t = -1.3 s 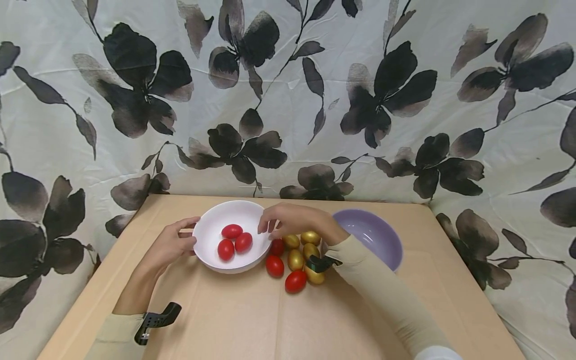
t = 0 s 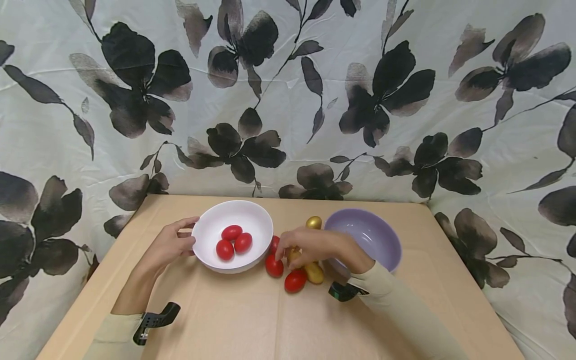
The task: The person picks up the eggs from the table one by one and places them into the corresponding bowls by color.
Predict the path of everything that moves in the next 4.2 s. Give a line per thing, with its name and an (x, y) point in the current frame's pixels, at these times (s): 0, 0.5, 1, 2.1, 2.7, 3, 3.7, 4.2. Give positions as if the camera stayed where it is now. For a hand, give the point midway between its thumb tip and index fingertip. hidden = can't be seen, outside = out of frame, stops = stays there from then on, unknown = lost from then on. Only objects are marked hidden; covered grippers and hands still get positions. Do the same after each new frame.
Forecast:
red egg: (295, 281) (295, 282) (295, 283) (295, 285) (292, 278) (291, 272) (291, 259) (285, 246)
right hand: (281, 268) (289, 280) (293, 286) (291, 290) (287, 283) (286, 278) (286, 265) (281, 251)

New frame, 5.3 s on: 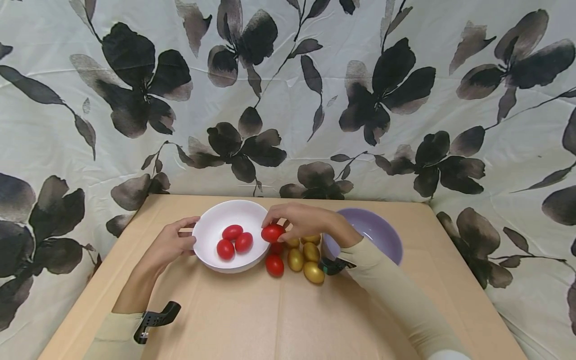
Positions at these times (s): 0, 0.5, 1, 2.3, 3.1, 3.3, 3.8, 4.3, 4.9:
red egg: (273, 233) (269, 231) (266, 231) (260, 234) (256, 237) (255, 238) (253, 240) (250, 249) (245, 250)
right hand: (270, 237) (265, 235) (261, 235) (254, 238) (251, 241) (250, 242) (248, 245) (250, 242) (263, 234)

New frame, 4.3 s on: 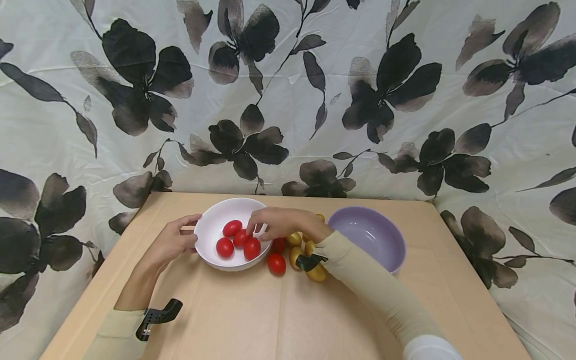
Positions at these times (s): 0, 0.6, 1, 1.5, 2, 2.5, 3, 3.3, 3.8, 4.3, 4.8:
right hand: (252, 240) (265, 233) (273, 237) (277, 245) (280, 255) (278, 259) (275, 262) (275, 262) (275, 265) (272, 272) (268, 280)

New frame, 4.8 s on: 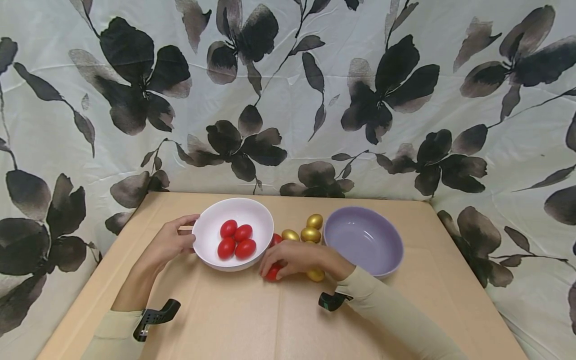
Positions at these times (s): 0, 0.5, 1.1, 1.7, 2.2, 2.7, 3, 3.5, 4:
red egg: (273, 272) (274, 275) (276, 272) (279, 268) (280, 264) (278, 258) (276, 250) (270, 242) (266, 238)
right hand: (267, 281) (269, 282) (271, 278) (276, 274) (277, 269) (273, 262) (272, 254) (268, 245) (263, 241)

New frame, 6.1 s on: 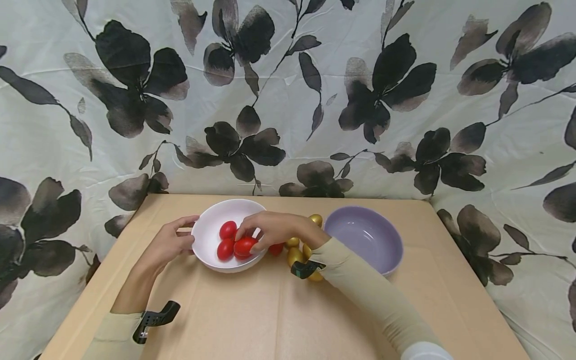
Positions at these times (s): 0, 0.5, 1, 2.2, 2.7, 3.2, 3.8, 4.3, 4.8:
red egg: (246, 246) (245, 248) (236, 255) stops
red egg: (276, 248) (276, 248) (276, 248) (276, 248) (276, 248) (275, 245) (279, 237) (283, 226) (278, 222)
right hand: (242, 250) (241, 252) (246, 246) (276, 238) (274, 241) (271, 248) (275, 239) (279, 230) (275, 224)

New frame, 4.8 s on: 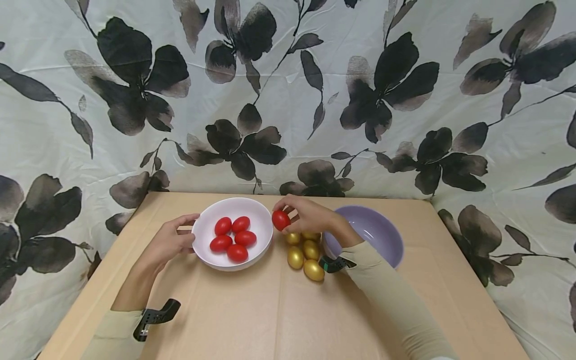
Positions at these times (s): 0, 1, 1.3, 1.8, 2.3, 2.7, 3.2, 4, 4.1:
red egg: (281, 220) (271, 216) (267, 217) (263, 220) (261, 226) (256, 230) (253, 236) (251, 240) (251, 240)
right hand: (277, 223) (267, 219) (263, 220) (260, 223) (257, 227) (253, 233) (250, 239) (246, 245) (247, 245)

